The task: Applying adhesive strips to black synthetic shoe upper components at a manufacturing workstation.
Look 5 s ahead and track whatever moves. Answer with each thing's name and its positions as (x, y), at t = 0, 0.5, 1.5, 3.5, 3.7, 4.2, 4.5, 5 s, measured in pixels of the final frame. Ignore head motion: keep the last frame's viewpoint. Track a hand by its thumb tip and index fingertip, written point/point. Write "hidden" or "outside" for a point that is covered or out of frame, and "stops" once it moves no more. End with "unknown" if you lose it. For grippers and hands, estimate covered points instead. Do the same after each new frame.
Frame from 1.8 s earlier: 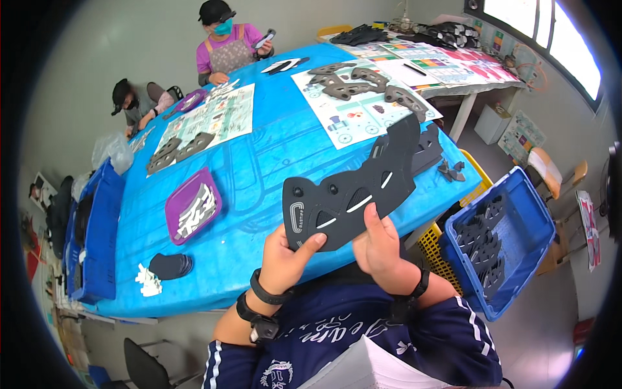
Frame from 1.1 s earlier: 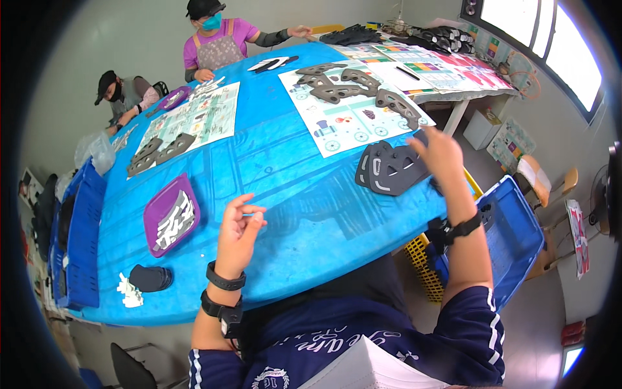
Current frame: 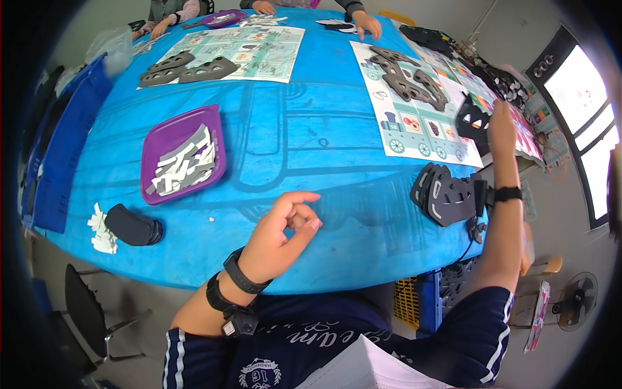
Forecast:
black shoe upper with cutouts: (474, 122) (309, 271) (225, 252) (353, 212) (364, 206) (373, 194) (384, 190) (351, 241)
left hand: (313, 225)/(314, 198) (288, 253)/(287, 218) (203, 264)/(204, 255) (186, 130)/(184, 127) (222, 145)/(222, 140) (295, 223)/(303, 219) (286, 227)/(296, 219) (288, 273)/(289, 220)
right hand: (493, 113)/(492, 105) (382, 263)/(386, 254) (422, 215)/(440, 182) (381, 228)/(383, 222) (391, 226)/(393, 220) (400, 226)/(404, 220) (410, 224)/(413, 218) (402, 245)/(408, 236)

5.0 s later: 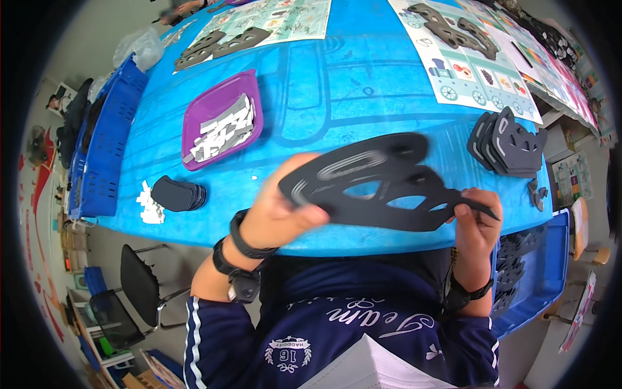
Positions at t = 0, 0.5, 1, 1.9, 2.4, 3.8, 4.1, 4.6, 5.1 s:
black shoe upper with cutouts: (394, 192) (381, 196) (376, 199) (364, 199) (364, 199) (359, 179) (396, 143) (396, 153) (396, 152)
left hand: (327, 229)/(330, 171) (307, 219)/(304, 226) (313, 225)/(298, 225) (299, 221)/(290, 222) (305, 220)/(288, 224) (300, 187)/(298, 174) (216, 120)/(217, 116) (210, 110)/(210, 107) (206, 123)/(204, 121)
right hand: (459, 205)/(466, 195) (436, 196)/(452, 167) (412, 216)/(452, 160) (405, 218)/(432, 168) (407, 220)/(434, 165) (418, 206)/(426, 197) (442, 179)/(447, 174) (441, 184)/(446, 179) (442, 184)/(448, 178)

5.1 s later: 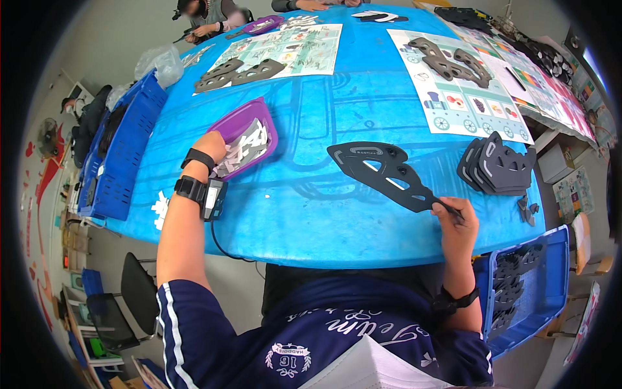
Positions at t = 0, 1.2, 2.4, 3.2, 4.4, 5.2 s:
black shoe upper with cutouts: (393, 178) (316, 220) (341, 232) (324, 218) (371, 216) (355, 212)
white and gray strip: (371, 166) hidden hidden (309, 224) (386, 220) hidden
short white and gray strip: hidden hidden (355, 248) (362, 238) (343, 227) hidden
curved black patch with white backing: (192, 205) (192, 205) (192, 205) (192, 205) (187, 201) (349, 237)
left hand: (222, 145)/(220, 143) (325, 239)/(321, 222) (326, 248)/(321, 244) (334, 242)/(337, 229) (191, 221)/(188, 188) (319, 255)/(310, 219)
right hand: (435, 206)/(440, 200) (376, 223)/(384, 212) (375, 231)/(377, 221) (351, 245)/(351, 230) (393, 240)/(410, 186) (390, 258)/(388, 236)

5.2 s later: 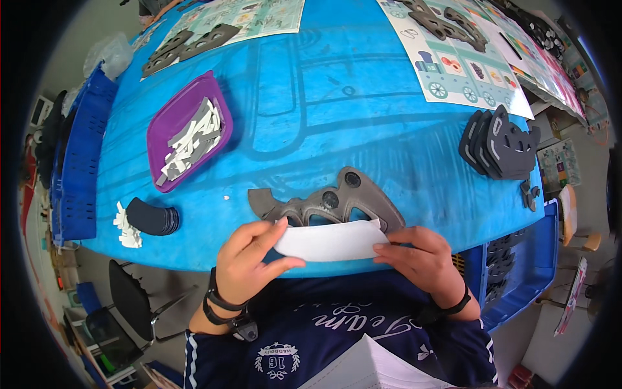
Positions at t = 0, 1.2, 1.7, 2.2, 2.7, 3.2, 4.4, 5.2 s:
black shoe upper with cutouts: (335, 208) (332, 212) (333, 204) (339, 205) (502, 182) (499, 139) (505, 134) (505, 134)
curved black patch with white backing: (330, 242) (329, 228) (325, 223) (329, 234) hidden hidden hidden hidden
left hand: (297, 263)/(281, 224) (295, 252)/(288, 222) (312, 271)/(322, 226) (289, 262)/(303, 241) (434, 238)/(436, 165) (475, 131)/(463, 88) unknown
right hand: (381, 259)/(379, 238) (379, 248)/(378, 221) (345, 260)/(343, 223) (341, 268)/(350, 220) (521, 210)/(522, 187) (524, 156)/(545, 154) (495, 155)/(511, 138) (511, 147)/(510, 143)

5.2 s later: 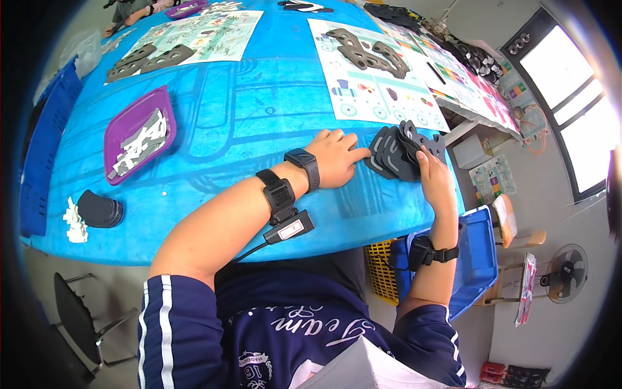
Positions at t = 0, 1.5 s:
left hand: (349, 164)/(366, 155) (361, 155)/(396, 134)
right hand: (419, 153)/(421, 151) (400, 160)/(412, 150)

